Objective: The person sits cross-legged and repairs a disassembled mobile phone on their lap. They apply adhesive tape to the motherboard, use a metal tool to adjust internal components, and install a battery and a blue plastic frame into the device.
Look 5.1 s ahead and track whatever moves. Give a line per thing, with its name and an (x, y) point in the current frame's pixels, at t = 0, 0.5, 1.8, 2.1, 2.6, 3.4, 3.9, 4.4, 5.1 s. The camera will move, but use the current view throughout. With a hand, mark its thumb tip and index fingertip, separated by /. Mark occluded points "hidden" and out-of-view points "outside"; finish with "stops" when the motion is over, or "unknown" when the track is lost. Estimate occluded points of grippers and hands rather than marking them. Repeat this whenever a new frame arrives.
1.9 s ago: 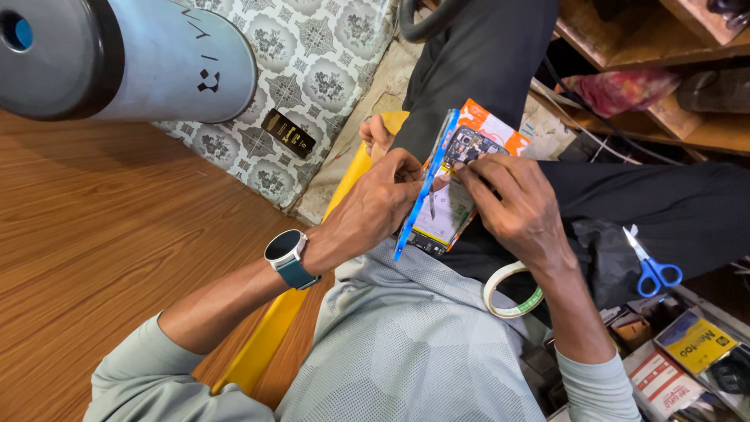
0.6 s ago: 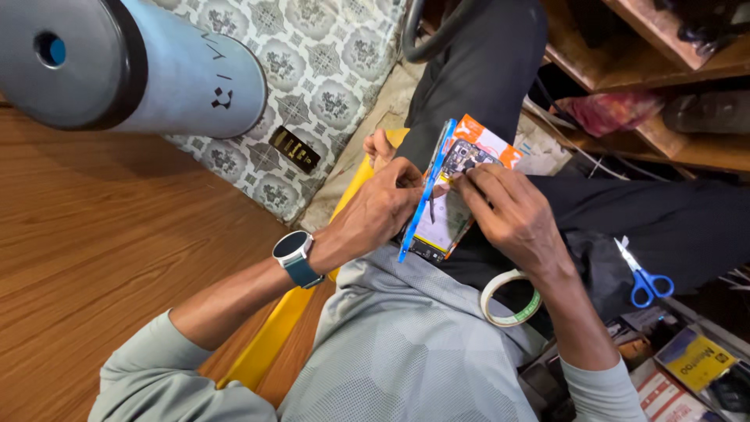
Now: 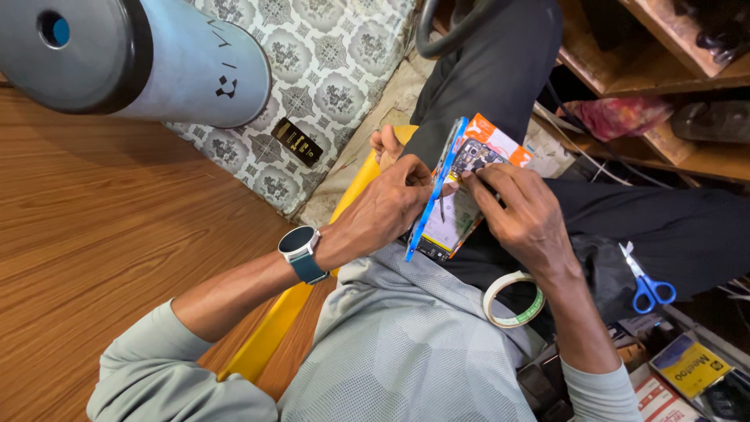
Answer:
blue plastic phone frame: (437, 189) (437, 189) (463, 207) (456, 206) (445, 162) (439, 159) (442, 159) (458, 195) (483, 232)
disassembled mobile phone: (457, 200) (457, 200) (459, 212) (454, 209) (443, 166) (441, 165) (443, 164) (458, 199) (483, 234)
orange and white flat box: (477, 168) (477, 168) (473, 185) (465, 183) (433, 145) (430, 140) (434, 136) (455, 168) (479, 221)
left hand: (439, 201)/(437, 194) (442, 200)/(433, 195) (434, 207)/(442, 174) (434, 186)/(431, 155) (416, 148)/(424, 132) (412, 140)/(426, 128) (409, 135)/(426, 129) (437, 161)/(445, 162) (454, 192)/(470, 211)
right hand: (484, 200)/(468, 176) (480, 198)/(466, 175) (477, 233)/(499, 207) (475, 223)/(504, 185) (442, 197)/(484, 148) (421, 216)/(481, 156) (425, 220)/(506, 166) (496, 201)/(528, 149) (517, 171)/(498, 176)

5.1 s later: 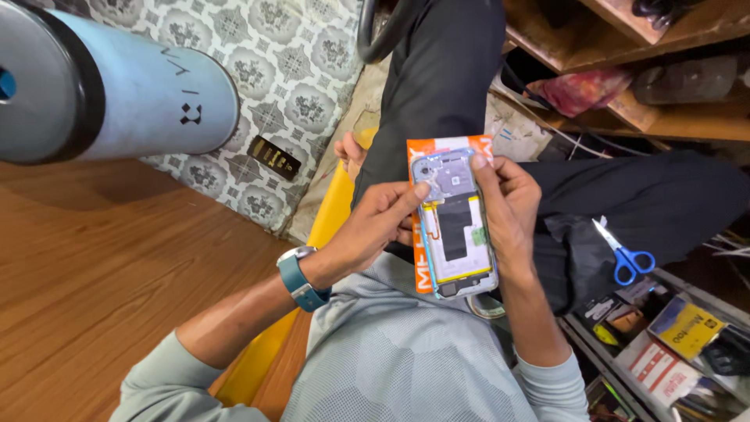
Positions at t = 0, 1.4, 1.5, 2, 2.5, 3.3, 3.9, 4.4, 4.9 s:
blue plastic phone frame: (455, 223) (464, 238) (464, 229) (448, 209) (464, 185) (474, 179) (486, 228) (474, 209) (458, 183)
disassembled mobile phone: (455, 225) (464, 238) (464, 229) (448, 209) (464, 185) (474, 179) (485, 229) (473, 212) (457, 190)
orange and white flat box: (449, 212) (468, 219) (464, 213) (442, 189) (459, 170) (469, 160) (490, 202) (497, 190) (446, 195)
left hand: (419, 188)/(439, 203) (444, 184)/(466, 181) (438, 177)/(463, 177) (410, 150)/(441, 149) (435, 171)/(455, 163) (443, 176)/(460, 157) (467, 185)/(478, 175) (480, 199)/(487, 196) (453, 194)/(470, 163)
right hand: (478, 157)/(462, 165) (526, 192)/(526, 168) (519, 189)/(499, 173) (491, 194)/(472, 174) (498, 197)/(479, 182) (555, 195)/(524, 162) (510, 206)/(513, 196) (452, 225)/(490, 200) (479, 192)/(505, 167)

